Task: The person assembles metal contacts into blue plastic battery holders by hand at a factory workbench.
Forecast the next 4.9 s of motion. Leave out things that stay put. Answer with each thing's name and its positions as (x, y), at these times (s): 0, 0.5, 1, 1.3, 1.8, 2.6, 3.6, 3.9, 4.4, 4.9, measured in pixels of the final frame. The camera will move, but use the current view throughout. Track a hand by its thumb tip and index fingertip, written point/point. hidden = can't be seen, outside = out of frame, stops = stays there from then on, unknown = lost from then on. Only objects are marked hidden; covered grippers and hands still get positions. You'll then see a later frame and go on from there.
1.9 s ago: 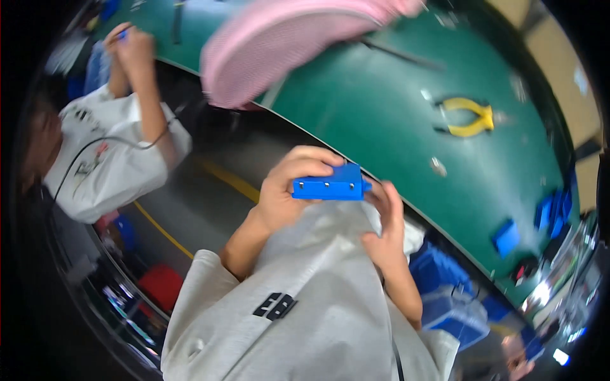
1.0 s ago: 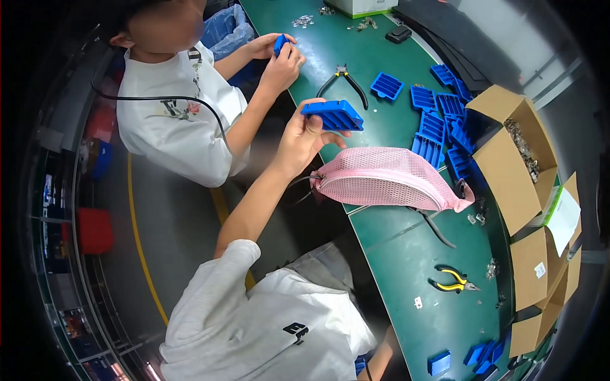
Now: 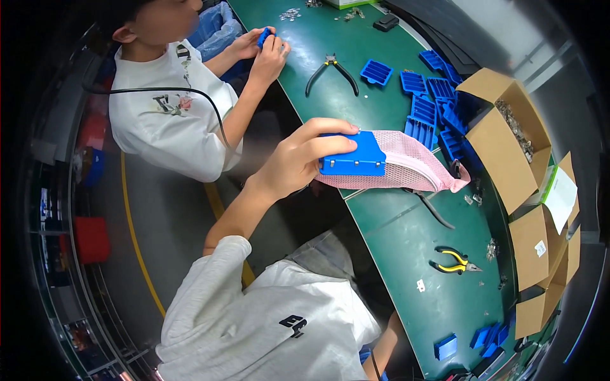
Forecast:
blue plastic battery holder: (352, 155) (363, 203) (383, 281) (387, 309) (382, 319) (371, 304) (377, 304) stops
left hand: (340, 158)/(356, 145) (358, 209)/(367, 185) (371, 288)/(388, 281) (372, 309)/(395, 308) (386, 312)/(405, 297) (369, 304)/(372, 290) (379, 302)/(375, 293) stops
right hand: (409, 265)/(418, 261) (407, 277)/(416, 273) (376, 329)/(365, 312) (404, 311)/(388, 299) (402, 319)/(369, 300) (361, 307)/(372, 300) (376, 306)/(370, 300) stops

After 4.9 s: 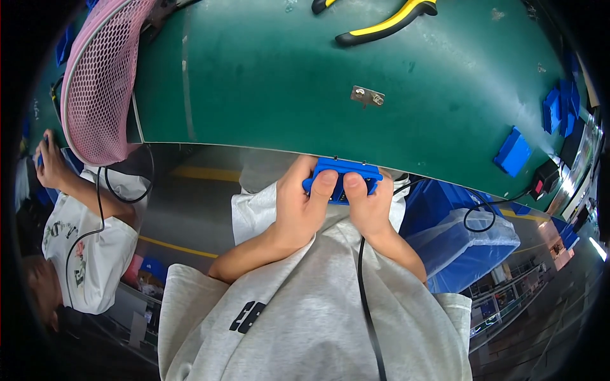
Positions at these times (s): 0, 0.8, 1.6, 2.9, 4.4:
blue plastic battery holder: (342, 179) (343, 190) (358, 185) (359, 201) (350, 184)
left hand: (333, 172)/(332, 158) (334, 178)/(331, 177) (351, 180)/(349, 162) (349, 184)/(345, 176) (338, 183)/(337, 159)
right hand: (344, 178)/(337, 171) (345, 182)/(343, 178) (361, 184)/(355, 175) (364, 186)/(360, 178) (361, 188)/(355, 161)

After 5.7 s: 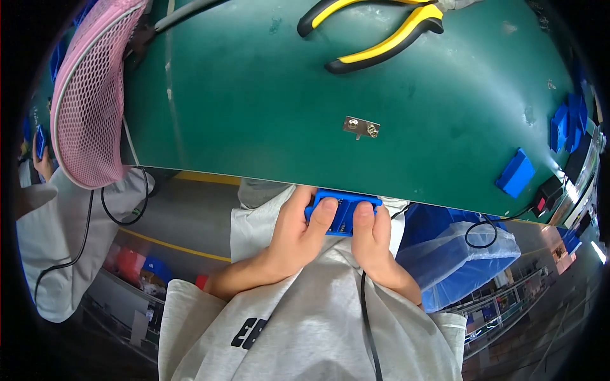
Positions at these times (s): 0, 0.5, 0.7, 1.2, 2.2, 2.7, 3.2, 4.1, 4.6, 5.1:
blue plastic battery holder: (343, 211) (344, 204) (344, 205) (344, 207) (340, 199) (341, 201) (341, 203) (341, 206) (320, 195) (310, 236)
left hand: (334, 198)/(336, 181) (332, 205)/(334, 179) (332, 203)/(337, 178) (333, 201)/(338, 182) (329, 200)/(331, 176) (331, 196)/(333, 174) (331, 188)/(335, 174) (327, 188)/(335, 175) (309, 178)/(319, 163) (289, 258)/(300, 209)
right hand: (360, 202)/(349, 188) (355, 209)/(352, 179) (356, 207)/(353, 177) (362, 204)/(351, 182) (348, 204)/(349, 171) (355, 199)/(350, 170) (363, 190)/(348, 175) (363, 190)/(347, 178) (344, 180)/(330, 173) (312, 246)/(322, 207)

